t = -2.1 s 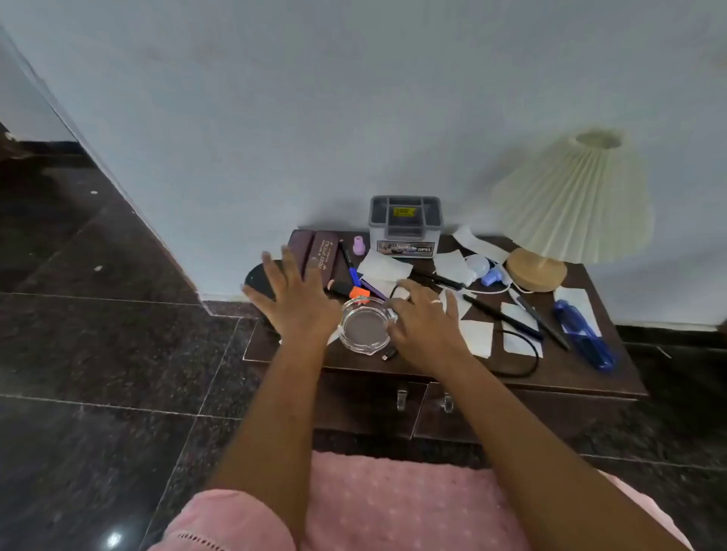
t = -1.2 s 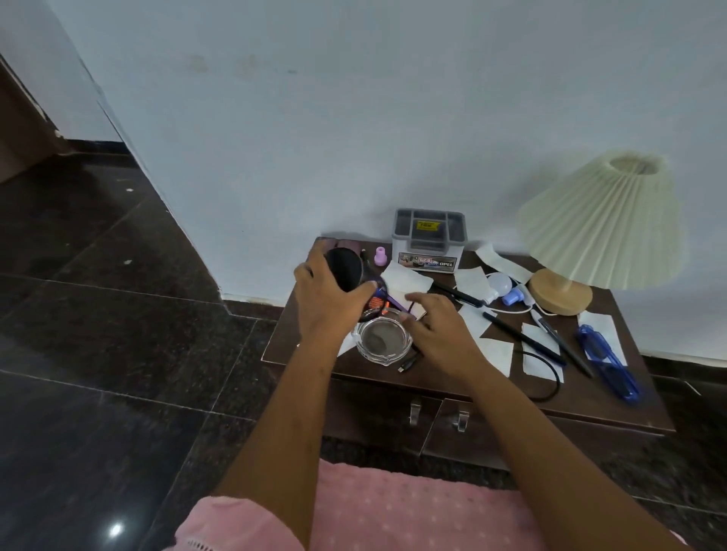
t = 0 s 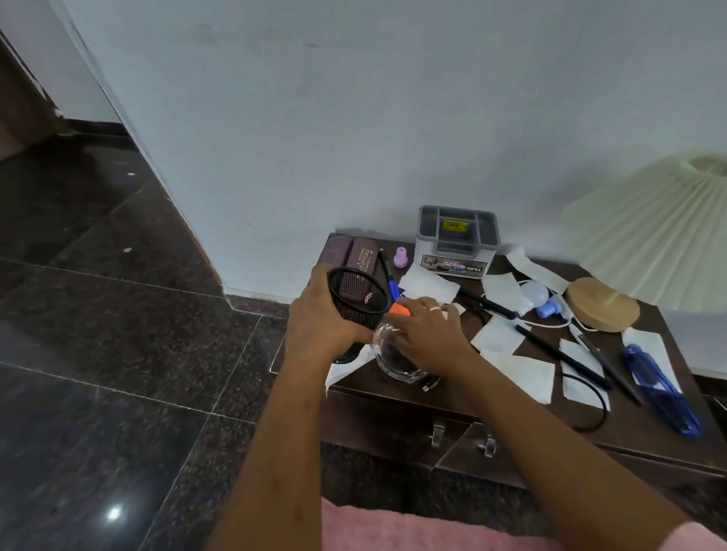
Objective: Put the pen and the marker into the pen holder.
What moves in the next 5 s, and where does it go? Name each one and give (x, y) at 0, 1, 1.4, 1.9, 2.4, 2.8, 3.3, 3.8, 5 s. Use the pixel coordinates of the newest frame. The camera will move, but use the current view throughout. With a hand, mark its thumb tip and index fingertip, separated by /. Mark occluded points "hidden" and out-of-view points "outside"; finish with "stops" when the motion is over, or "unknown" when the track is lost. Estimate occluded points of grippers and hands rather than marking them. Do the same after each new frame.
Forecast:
black mesh pen holder: (356, 307) (370, 309) (377, 303) (410, 315) (444, 327) (446, 330) (441, 328) (438, 324) (437, 332)
orange-capped highlighter marker: (396, 309) (416, 291) (394, 296) (417, 328) (450, 343) (452, 346) (446, 344) (444, 339) (448, 349)
black pen with dark blue end: (561, 357) (561, 357) (561, 357) (561, 357) (526, 330) (532, 302) (501, 252) (529, 315) (449, 325)
left hand: (378, 333)/(341, 272) (388, 345)/(355, 274) (387, 347)/(368, 267) (410, 361)/(401, 282) (440, 371)/(434, 287) (441, 373)/(437, 290) (437, 371)/(430, 283) (435, 364)/(426, 279) (434, 378)/(431, 291)
right hand: (387, 327)/(379, 315) (416, 296)/(412, 287) (388, 303)/(384, 290) (488, 282)/(484, 281) (534, 333)/(527, 322) (534, 309)/(529, 300) (493, 247)/(481, 239) (461, 295)/(444, 299) (448, 328)/(428, 302)

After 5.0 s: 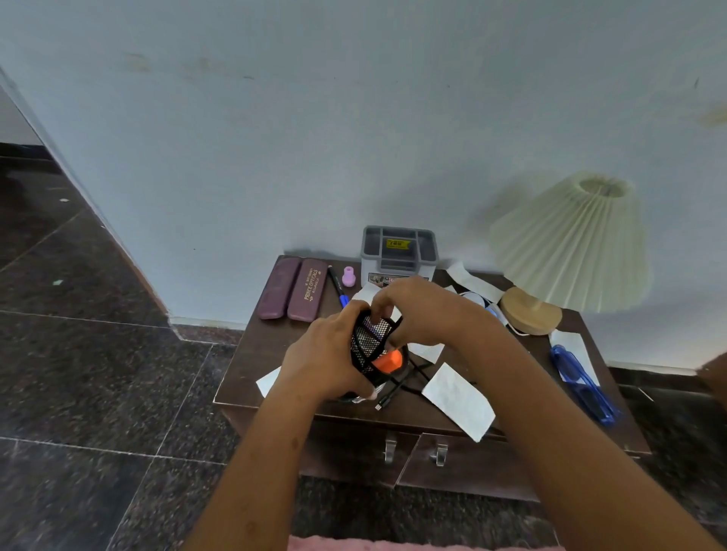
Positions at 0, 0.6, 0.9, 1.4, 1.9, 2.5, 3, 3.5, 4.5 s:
black mesh pen holder: (374, 347) (421, 352) (444, 361) (437, 354) (420, 353) (423, 355) (429, 354) (422, 351) (381, 327)
orange-capped highlighter marker: (386, 362) (430, 364) (454, 372) (447, 365) (428, 365) (432, 369) (440, 366) (430, 364) (394, 333)
black pen with dark blue end: (384, 339) (492, 360) (538, 371) (515, 355) (484, 366) (465, 374) (505, 339) (488, 320) (436, 291)
slim dark grey pen: (541, 371) (541, 371) (522, 350) (510, 327) (452, 308) (426, 334) (452, 339) (441, 339) (393, 310)
left hand: (376, 393)/(371, 308) (427, 398)/(410, 313) (454, 405)/(430, 317) (446, 395)/(423, 314) (426, 396)/(406, 314) (429, 401)/(413, 314) (440, 397)/(417, 314) (435, 394)/(410, 316) (401, 363)/(364, 292)
right hand: (387, 343)/(369, 318) (476, 290)/(461, 310) (530, 360)/(532, 359) (519, 337)/(518, 335) (464, 299)/(464, 289) (423, 331)/(422, 321) (502, 321)/(489, 319) (475, 315)/(470, 292) (435, 327)/(437, 317)

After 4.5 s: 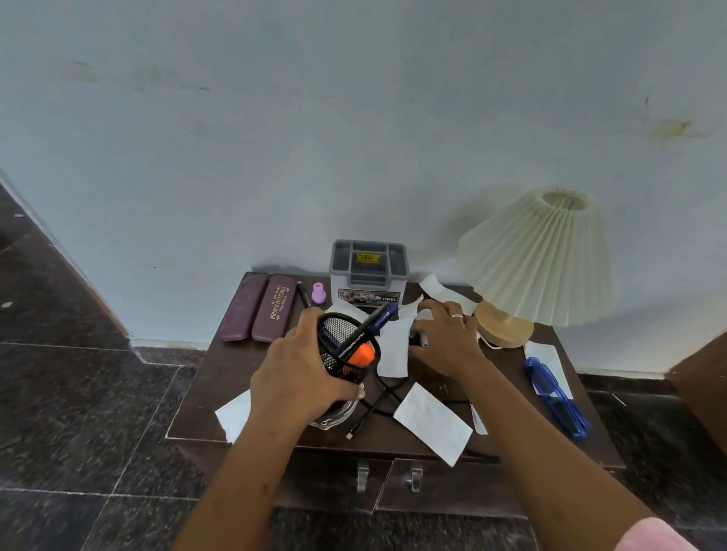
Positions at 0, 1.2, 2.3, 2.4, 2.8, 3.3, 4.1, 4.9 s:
black mesh pen holder: (346, 349) (354, 353) (349, 350) (347, 349) (337, 347) (288, 332) (275, 330) (312, 348)
orange-capped highlighter marker: (360, 356) (369, 360) (365, 357) (362, 357) (353, 353) (308, 326) (292, 329) (328, 357)
black pen with dark blue end: (366, 333) (377, 335) (377, 331) (373, 331) (365, 326) (312, 296) (298, 295) hidden
black marker pen: (416, 339) (398, 265) (363, 323) (360, 323) (351, 319) (297, 294) (283, 296) (306, 334)
pen with bright blue cap: (303, 296) (303, 296) (303, 296) (303, 296) (303, 296) (303, 296) (316, 263) (286, 320)
white paper sheet: (394, 347) (394, 347) (404, 401) (403, 394) (401, 367) stops
left hand: (368, 388)/(329, 312) (374, 399)/(338, 318) (371, 394)/(333, 313) (367, 393)/(330, 312) (359, 390)/(322, 314) (319, 357)/(266, 299) (300, 358)/(250, 300) (326, 395)/(305, 310)
right hand: (407, 344)/(409, 333) (424, 215)/(417, 228) (404, 383)/(408, 349) (412, 373)/(412, 346) (438, 347)/(445, 330) (327, 328)/(321, 324) (352, 259)/(350, 262) (326, 332)/(314, 320)

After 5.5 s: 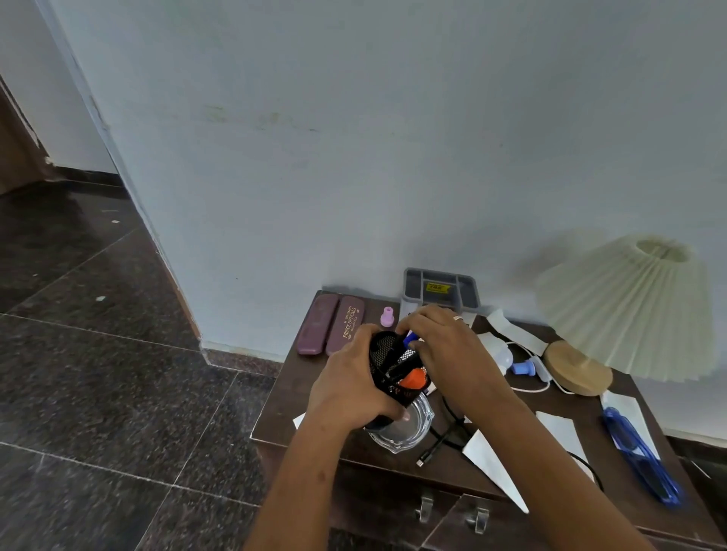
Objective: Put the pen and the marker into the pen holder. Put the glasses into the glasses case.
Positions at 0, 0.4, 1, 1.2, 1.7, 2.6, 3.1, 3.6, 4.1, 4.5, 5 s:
black mesh pen holder: (396, 370) (397, 372) (393, 372) (375, 367) (292, 340) (297, 339) (342, 336) (343, 313) (346, 300) (354, 306) (354, 306)
orange-capped highlighter marker: (412, 379) (411, 382) (408, 377) (393, 368) (310, 336) (315, 335) (356, 346) (344, 325) (345, 310) (353, 313) (353, 313)
black pen with dark blue end: hidden hidden hidden (403, 350) (317, 314) (324, 313) (369, 330) hidden hidden hidden hidden
black marker pen: (398, 361) (402, 346) (400, 348) (388, 339) (295, 308) (303, 306) (356, 320) (352, 295) (357, 279) (368, 280) (368, 280)
pen with bright blue cap: (408, 340) (423, 341) (411, 348) (399, 339) (305, 306) (313, 305) (367, 321) (358, 298) (363, 282) (375, 283) (375, 283)
maroon glasses case: (332, 324) (332, 324) (332, 324) (332, 324) (342, 314) (361, 315) (421, 342) (432, 320) (427, 322) (507, 369) (533, 445)
left hand: (408, 415)/(389, 334) (408, 416)/(390, 335) (405, 411)/(384, 335) (394, 401)/(365, 331) (326, 359)/(270, 317) (331, 358)/(277, 315) (372, 361)/(330, 315) (370, 328)/(326, 297) (345, 333)/(327, 299) (455, 352)/(455, 370) (496, 438)/(481, 408)
right hand: (411, 340)/(399, 334) (405, 339)/(397, 319) (409, 332)/(410, 324) (407, 317)/(408, 301) (331, 358)/(330, 323) (390, 307)/(387, 301) (462, 348)/(450, 349) (469, 331)/(461, 330) (462, 333)/(453, 331) (555, 388)/(545, 384) (620, 427)/(599, 449)

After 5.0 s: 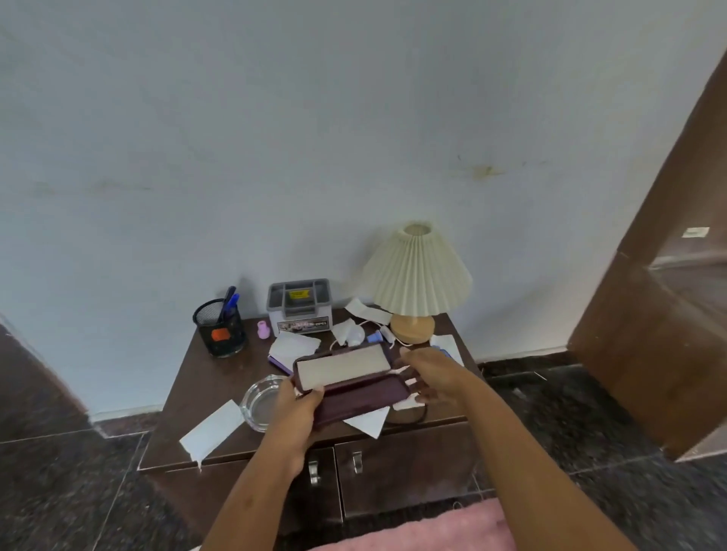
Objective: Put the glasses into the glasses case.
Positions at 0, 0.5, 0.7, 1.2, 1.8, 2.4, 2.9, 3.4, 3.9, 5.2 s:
maroon glasses case: (351, 383) (368, 373) (362, 377) (334, 377) (331, 374) (316, 342) (302, 339) (300, 336) (294, 334) (402, 355)
blue glasses: (445, 367) (441, 365) (431, 354) (331, 370) (345, 368) (345, 355) hidden hidden hidden hidden
left hand: (322, 386)/(315, 371) (346, 376)/(337, 360) (341, 380)/(336, 363) (320, 380)/(315, 364) (317, 375)/(322, 362) (313, 342)/(330, 356) (328, 367)/(312, 339) (325, 374)/(314, 339) (315, 361)/(307, 338) (386, 413)/(392, 404)
right hand: (400, 351)/(392, 371) (439, 378)/(446, 371) (427, 345)/(436, 360) (357, 363)/(340, 366) (342, 339)/(340, 341) (353, 343)/(336, 352) (339, 344)/(327, 346) (316, 342)/(320, 340) (310, 352)/(313, 346) (442, 372)/(449, 370)

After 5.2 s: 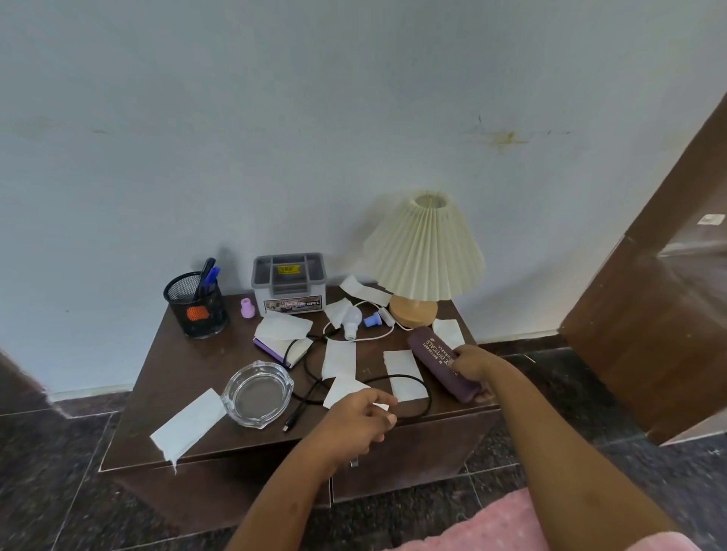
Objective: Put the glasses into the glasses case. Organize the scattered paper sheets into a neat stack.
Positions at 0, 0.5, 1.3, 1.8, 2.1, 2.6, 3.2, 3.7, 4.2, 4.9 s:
maroon glasses case: (443, 362) (419, 344) stops
white paper sheet: (449, 333) (453, 331) (418, 316) (274, 361) (309, 378) (315, 371) (309, 364) (311, 374) (310, 359) (311, 359)
white paper sheet: (404, 375) (404, 375) (404, 375) (404, 375) (402, 377) (396, 372) (354, 328) (328, 344) (320, 354) (321, 354)
left hand: (395, 411)/(401, 401) (393, 420)/(397, 409) (379, 397)/(383, 383) (309, 353)/(321, 355) (310, 379)/(326, 359) (334, 388)/(317, 348) (316, 366)/(316, 348) (309, 368)/(307, 339) (312, 356)/(274, 321) (307, 359)/(281, 328)
right hand: (448, 362)/(454, 359) (442, 356)/(450, 350) (411, 334)/(416, 330) (336, 380)/(313, 388) (404, 364)/(394, 344) (386, 378)/(397, 365) (334, 339)/(347, 316) (329, 330)/(319, 330) (324, 333)/(320, 331) (331, 321)/(324, 327)

